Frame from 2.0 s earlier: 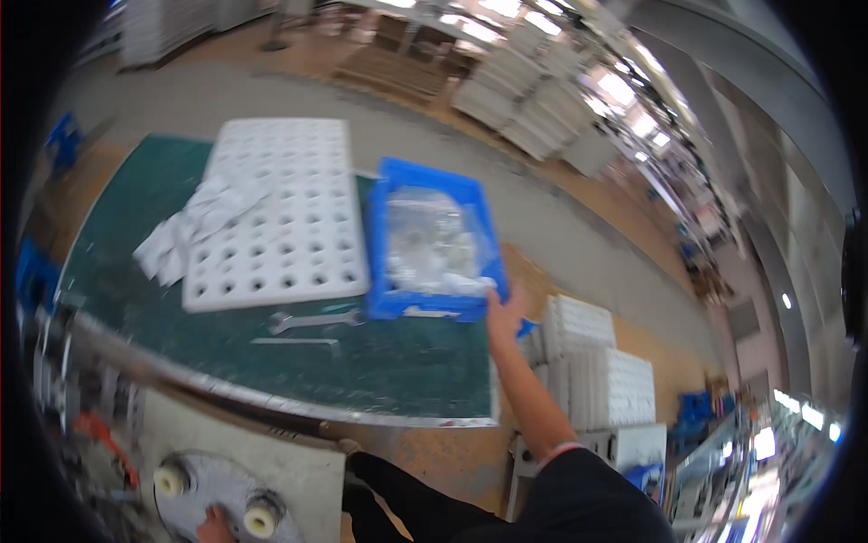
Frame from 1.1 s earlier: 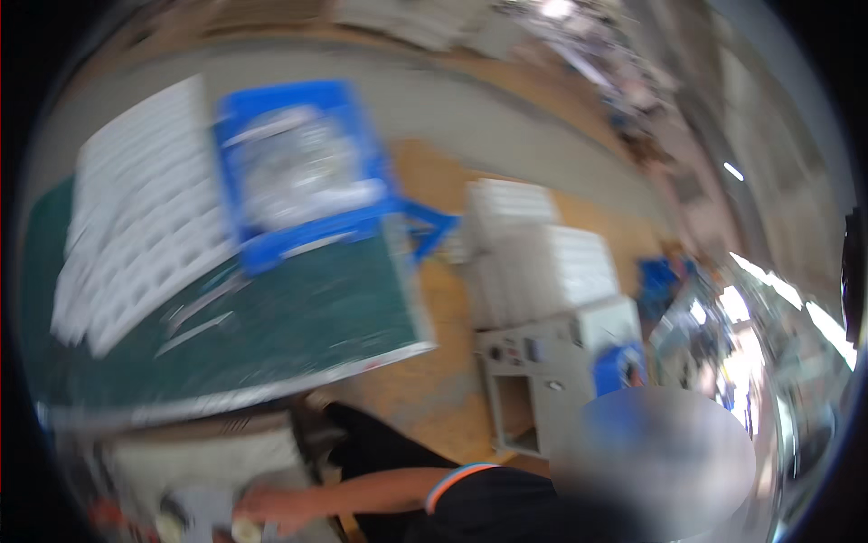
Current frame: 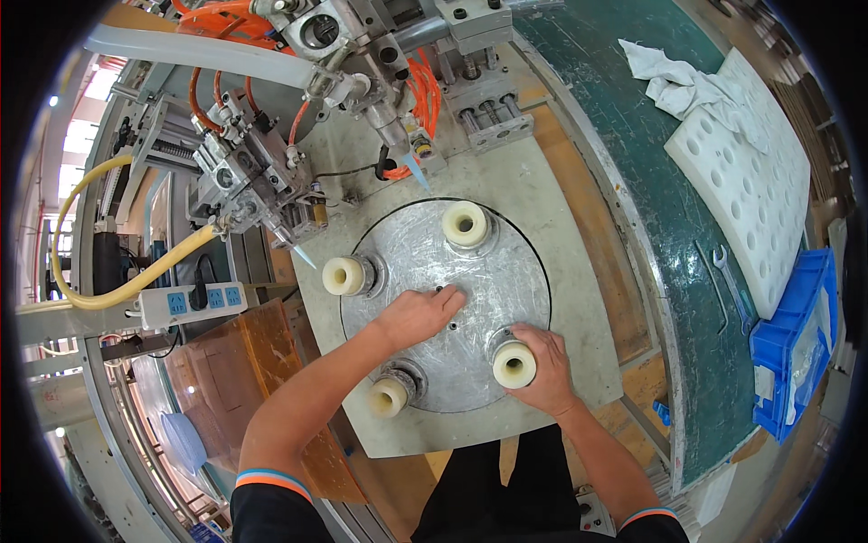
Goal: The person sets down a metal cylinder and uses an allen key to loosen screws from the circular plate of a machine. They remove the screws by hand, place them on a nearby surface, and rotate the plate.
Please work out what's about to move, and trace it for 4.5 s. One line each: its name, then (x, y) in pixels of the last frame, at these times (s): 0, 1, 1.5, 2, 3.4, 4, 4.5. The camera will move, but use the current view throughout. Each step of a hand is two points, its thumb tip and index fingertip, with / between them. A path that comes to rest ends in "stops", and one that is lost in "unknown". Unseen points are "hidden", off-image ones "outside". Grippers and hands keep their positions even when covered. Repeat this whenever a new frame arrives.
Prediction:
small metal screw: (439, 289) (458, 298) (455, 308) (455, 307) (310, 396) (263, 435) (261, 434)
left hand: (442, 313)/(456, 299) (438, 311)/(447, 300) (451, 312)/(445, 296) (449, 309)/(445, 296) (301, 405)/(303, 400) (267, 442)/(262, 438) (287, 421)/(279, 414)
right hand: (504, 375)/(519, 334) (500, 376)/(517, 335) (500, 378)/(516, 335) (500, 376)/(517, 335) (528, 363)/(540, 319) (536, 364)/(547, 317) (519, 369)/(531, 327)

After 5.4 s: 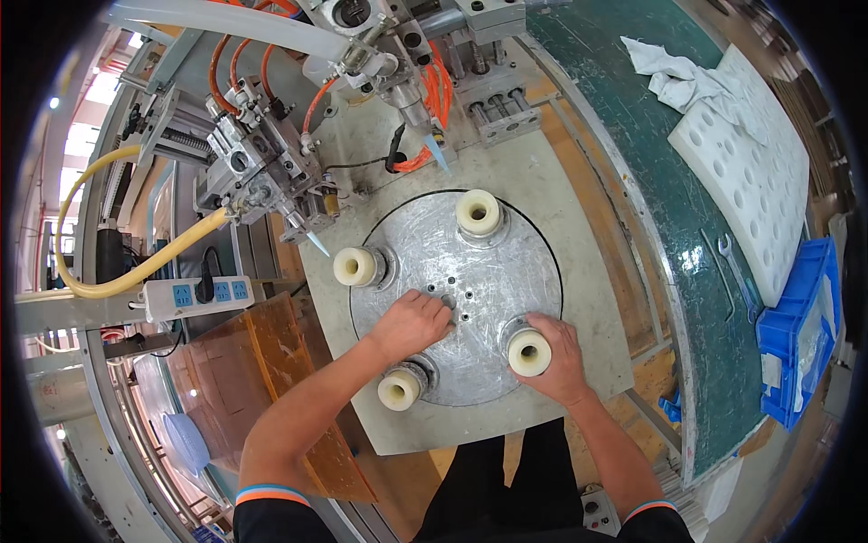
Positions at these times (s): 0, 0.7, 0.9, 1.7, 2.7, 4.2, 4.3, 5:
small metal screw: (450, 323) (452, 318) (451, 320) (362, 373) (286, 435) hidden hidden hidden
left hand: (441, 331)/(442, 317) (442, 331)/(437, 322) (444, 328)/(434, 321) (335, 391)/(337, 381) (271, 430)/(264, 425) (441, 289)/(447, 275) (442, 288)/(447, 274) (404, 393)/(397, 370)
right hand: (516, 365)/(532, 320) (516, 366)/(532, 320) (518, 366)/(532, 319) (539, 359)/(552, 311) (546, 357)/(556, 309) (516, 364)/(532, 322) (515, 364)/(532, 323) (720, 311)/(731, 295)

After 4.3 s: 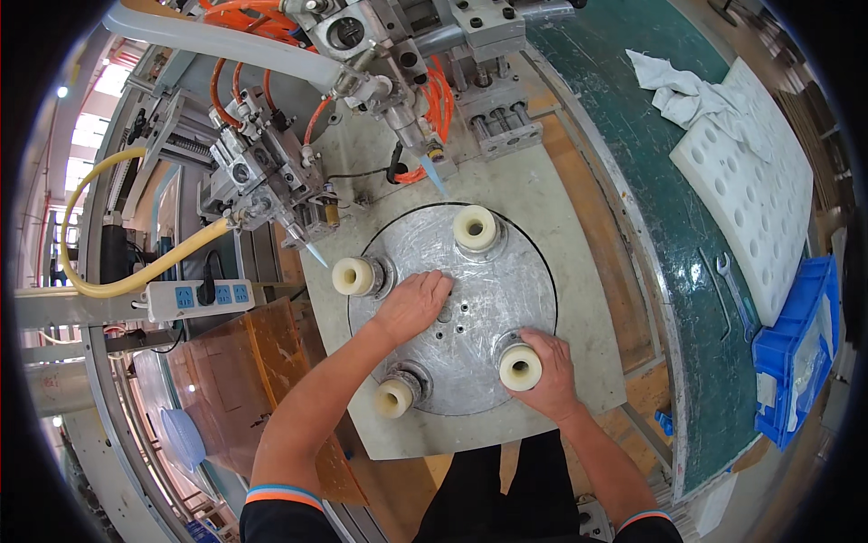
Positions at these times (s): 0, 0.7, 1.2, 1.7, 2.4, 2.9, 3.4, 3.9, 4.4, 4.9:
allen key: (717, 293) (717, 293) (729, 288) (493, 294) (459, 294) (477, 268) (491, 246) (485, 257) (478, 269) (471, 283)
left hand: (439, 298)/(444, 286) (397, 401)/(391, 378) (425, 399)/(397, 371) (404, 406)/(374, 381) outside (294, 409)/(312, 409) (510, 259)/(507, 246) (505, 224)/(504, 226) (497, 230)/(499, 232) (483, 290)/(479, 277)
right hand: (508, 376)/(526, 337) (716, 330)/(728, 313) (736, 318)/(736, 315) (530, 305)/(527, 292) (478, 296)/(481, 291) (466, 302)/(465, 296) (507, 234)/(488, 230) (448, 245)/(465, 261) (458, 210)/(483, 210) (456, 299)/(452, 283)

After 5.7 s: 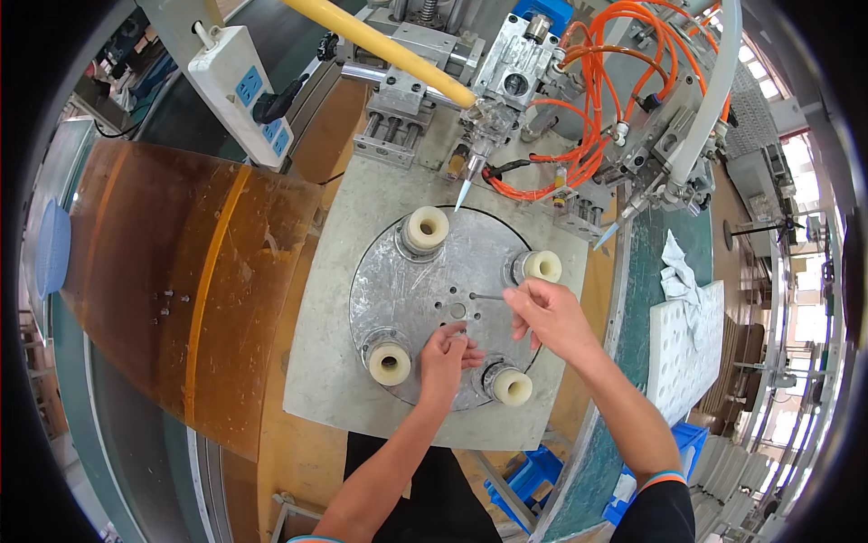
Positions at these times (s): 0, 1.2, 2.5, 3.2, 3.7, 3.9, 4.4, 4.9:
left hand: (463, 336)/(465, 324) (501, 296)/(510, 306) (485, 316)/(503, 328) (454, 298)/(465, 291) (446, 295)/(459, 287) (450, 295)/(459, 287) (447, 294)/(462, 288) (457, 294)/(461, 286)
right hand: (511, 292)/(515, 309) (534, 320)/(519, 303) (526, 333)/(512, 318) (499, 404)/(518, 373) (472, 396)/(507, 365) stops

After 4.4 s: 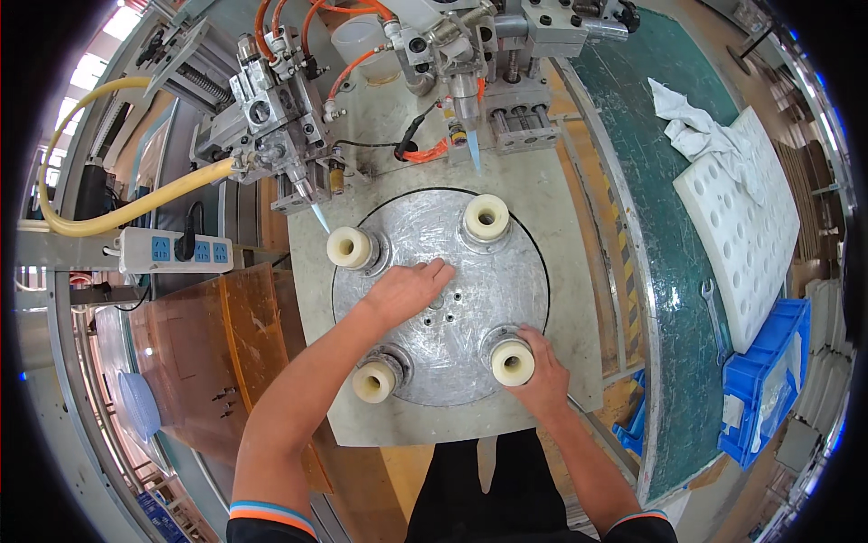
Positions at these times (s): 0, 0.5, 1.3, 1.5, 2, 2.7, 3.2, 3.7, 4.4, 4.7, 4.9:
allen key: hidden hidden hidden hidden hidden hidden hidden (271, 367) (245, 349) stops
small metal screw: (448, 276) (449, 276) (364, 338) (289, 423) (244, 424) (236, 423) stops
left hand: (429, 286)/(439, 273) (438, 282)/(438, 271) (367, 345)/(364, 339) (288, 427)/(290, 413) (246, 427)/(243, 424) (411, 394)/(365, 353) (421, 377)/(387, 354) (423, 374)/(398, 352) (420, 376)/(384, 355) (418, 385)/(382, 364) unknown
right hand: (500, 371)/(522, 332) (503, 373)/(523, 334) (510, 370)/(528, 330) (522, 371)/(539, 324) (536, 364)/(550, 318) (511, 371)/(530, 327) (562, 379)/(580, 341) (244, 302)/(248, 299) (511, 259)/(534, 208) (485, 253)/(500, 202) (481, 247)/(497, 199)

